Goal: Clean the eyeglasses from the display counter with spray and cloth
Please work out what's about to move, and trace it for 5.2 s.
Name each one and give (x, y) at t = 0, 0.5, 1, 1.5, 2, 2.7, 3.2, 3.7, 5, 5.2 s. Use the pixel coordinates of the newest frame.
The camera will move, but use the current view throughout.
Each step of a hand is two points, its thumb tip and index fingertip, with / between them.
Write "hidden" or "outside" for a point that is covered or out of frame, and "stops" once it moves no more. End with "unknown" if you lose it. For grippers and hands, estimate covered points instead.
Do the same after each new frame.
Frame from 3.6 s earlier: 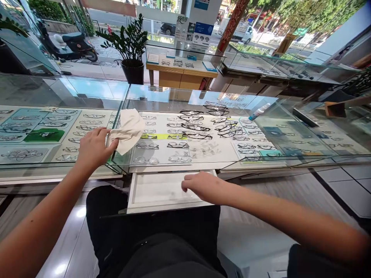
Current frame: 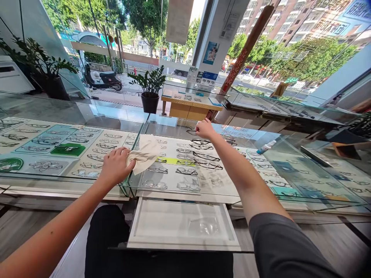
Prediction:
beige cleaning cloth: (145, 153) (146, 153) (145, 153) (145, 153) (145, 154) (145, 153) (145, 153) (146, 153) (159, 154) (171, 165)
small spray bottle: (267, 147) (267, 147) (267, 147) (267, 147) (267, 147) (267, 147) (267, 147) (267, 147) (250, 163) (245, 167)
white drawer: (183, 224) (183, 224) (183, 224) (181, 223) (180, 214) (190, 216) stops
hinged glass cabinet door: (183, 228) (183, 228) (183, 228) (194, 222) (195, 196) (197, 198) (195, 194) (189, 194) stops
left hand: (134, 158)/(131, 152) (133, 158)/(131, 152) (132, 158)/(130, 152) (131, 158)/(125, 150) (128, 155)/(129, 153) (127, 155)/(129, 156) (128, 155)/(129, 155) (129, 155)/(127, 156) (141, 150)/(140, 151) (224, 170)/(220, 159)
right hand: (197, 132)/(197, 134) (196, 136)/(197, 136) (203, 161)/(198, 161) (190, 232)/(188, 212) (192, 190)/(193, 183) (203, 187)/(201, 184) (183, 192)/(191, 179) (223, 165)/(222, 164) unknown

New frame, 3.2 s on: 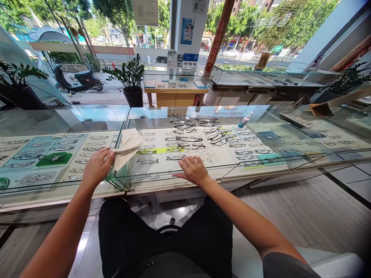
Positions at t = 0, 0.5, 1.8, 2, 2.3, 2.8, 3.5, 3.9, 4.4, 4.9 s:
beige cleaning cloth: (128, 148) (127, 148) (131, 144) (114, 150) stops
small spray bottle: (245, 120) (245, 120) (228, 138) (223, 142) (199, 140) (149, 120) (144, 114) (144, 115) (141, 120) (145, 122)
black half-rim eyeglasses: (219, 138) (219, 138) (219, 138) (219, 138) (219, 138) (217, 137) (206, 119) (165, 112) (161, 119) (159, 120)
left hand: (113, 153)/(115, 153) (113, 153)/(114, 154) (120, 145)/(120, 146) (199, 148)/(197, 138) (208, 143)/(207, 137) (159, 117)/(151, 122) (158, 115)/(147, 120) (148, 108)/(149, 118) (136, 103)/(145, 126) (150, 112)/(148, 130)
right hand: (172, 176)/(178, 162) (203, 143)/(203, 143) unknown

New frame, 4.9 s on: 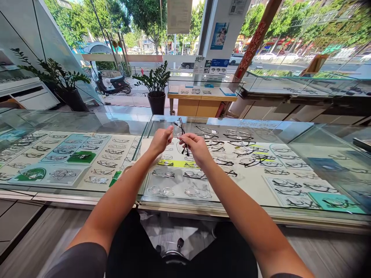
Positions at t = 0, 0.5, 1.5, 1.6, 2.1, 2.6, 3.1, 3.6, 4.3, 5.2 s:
small spray bottle: (166, 135) (174, 144) (167, 134) (167, 134) (168, 137) (169, 137) (168, 135) (170, 137) (162, 133) (168, 137)
black half-rim eyeglasses: (183, 137) (186, 133) (181, 134) (181, 134) (182, 133) (181, 132) (181, 132) (182, 133) (176, 128) (181, 132)
left hand: (174, 125)/(168, 143) (183, 137)/(172, 148) (185, 133)/(180, 136) (185, 132)/(179, 136) (185, 133)/(180, 137) (184, 133)/(178, 136) (183, 132)/(179, 134) (184, 134)/(179, 137) (177, 127)/(174, 130) (183, 134)/(180, 135)
right hand: (180, 137)/(179, 140) (184, 132)/(184, 135) (183, 135)/(178, 134) (184, 136)/(178, 134) (188, 136)/(183, 133) (184, 137)/(181, 134) (184, 133)/(184, 136) (199, 127)/(198, 128) (199, 136)/(199, 122) (177, 139)/(177, 132)

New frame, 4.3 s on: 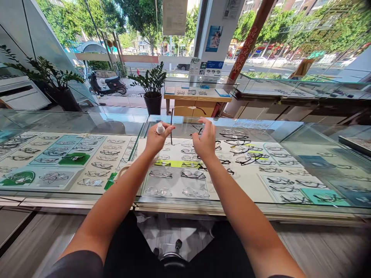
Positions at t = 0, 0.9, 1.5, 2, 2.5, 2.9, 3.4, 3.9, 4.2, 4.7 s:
beige cleaning cloth: (125, 168) (125, 168) (125, 168) (125, 168) (125, 168) (148, 153) (171, 138) (170, 142) (173, 132) (178, 142)
small spray bottle: (160, 130) (166, 134) (147, 124) (151, 127) stops
black half-rim eyeglasses: (173, 127) (179, 131) (184, 128) (184, 128) (184, 128) (184, 127) (195, 121) (180, 136) (178, 137) (184, 132)
left hand: (175, 126)/(172, 129) (181, 133)/(177, 134) (151, 127)/(150, 125) (153, 130)/(152, 124) (150, 123)/(143, 115) (156, 161)/(147, 158) (163, 117)/(163, 121) (172, 125)/(166, 126) (169, 124)/(167, 121) (177, 140)/(178, 126)
right hand: (197, 135)/(196, 121) (174, 138)/(174, 131) (181, 134)/(179, 130) (181, 134)/(178, 131) (182, 133)/(179, 131) (182, 133)/(179, 130) (192, 125)/(188, 124) (177, 138)/(175, 143) (175, 139)/(173, 144) (181, 133)/(177, 138)

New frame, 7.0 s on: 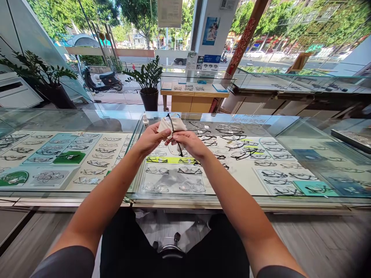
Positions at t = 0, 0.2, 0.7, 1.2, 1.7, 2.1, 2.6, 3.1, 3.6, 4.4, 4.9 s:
beige cleaning cloth: (171, 127) (171, 127) (170, 131) (169, 130) (170, 132) (172, 129) (171, 133) (171, 132) (174, 137) (177, 142) (174, 147)
black half-rim eyeglasses: (173, 134) (173, 135) (174, 139) (174, 138) (177, 137) (178, 135) (174, 137) (174, 138) (189, 122) (185, 124) (182, 125)
left hand: (174, 130)/(172, 131) (174, 130)/(172, 128) (168, 123)/(165, 132) (176, 135)/(172, 133) (175, 136)/(172, 135) (170, 127)/(168, 133) (166, 121)/(167, 132) (169, 123)/(166, 133) (171, 123)/(174, 133) (185, 138)/(181, 140) (179, 130)/(177, 141)
right hand: (171, 137)/(169, 141) (171, 137)/(166, 135) (173, 138)/(171, 148) (172, 138)/(171, 148) (175, 138)/(175, 147) (176, 135)/(175, 145) (173, 138)/(173, 147) (171, 139)/(169, 149) (189, 120)/(183, 128) (183, 123)/(180, 130) (180, 124)/(174, 130)

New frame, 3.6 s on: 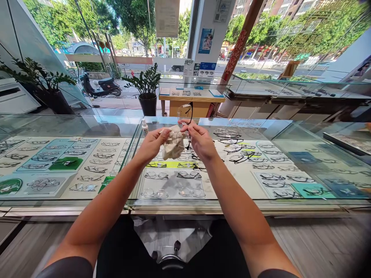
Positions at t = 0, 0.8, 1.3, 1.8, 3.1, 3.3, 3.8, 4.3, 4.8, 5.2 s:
beige cleaning cloth: (174, 142) (177, 147) (174, 152) (174, 151) (159, 155) (155, 157) (156, 159) (148, 129) (149, 110) (150, 112)
black half-rim eyeglasses: (188, 127) (184, 129) (181, 130) (179, 131) (186, 129) (183, 131) (182, 139) (183, 109) (189, 56) (190, 60)
left hand: (171, 129)/(173, 138) (184, 143)/(180, 145) (178, 135)/(177, 146) (183, 145)/(176, 145) (165, 125)/(159, 135) (168, 129)/(157, 137) (179, 147)/(169, 124) (179, 121)/(159, 92) (178, 78)/(151, 46) (181, 79)/(152, 52)
right hand: (188, 125)/(182, 133) (182, 128)/(179, 135) (179, 129)/(173, 135) (178, 130)/(170, 134) (188, 128)/(187, 135) (184, 133)/(184, 141) (184, 139)/(185, 147) (197, 93)/(189, 106) (206, 80)/(224, 47) (207, 78)/(227, 50)

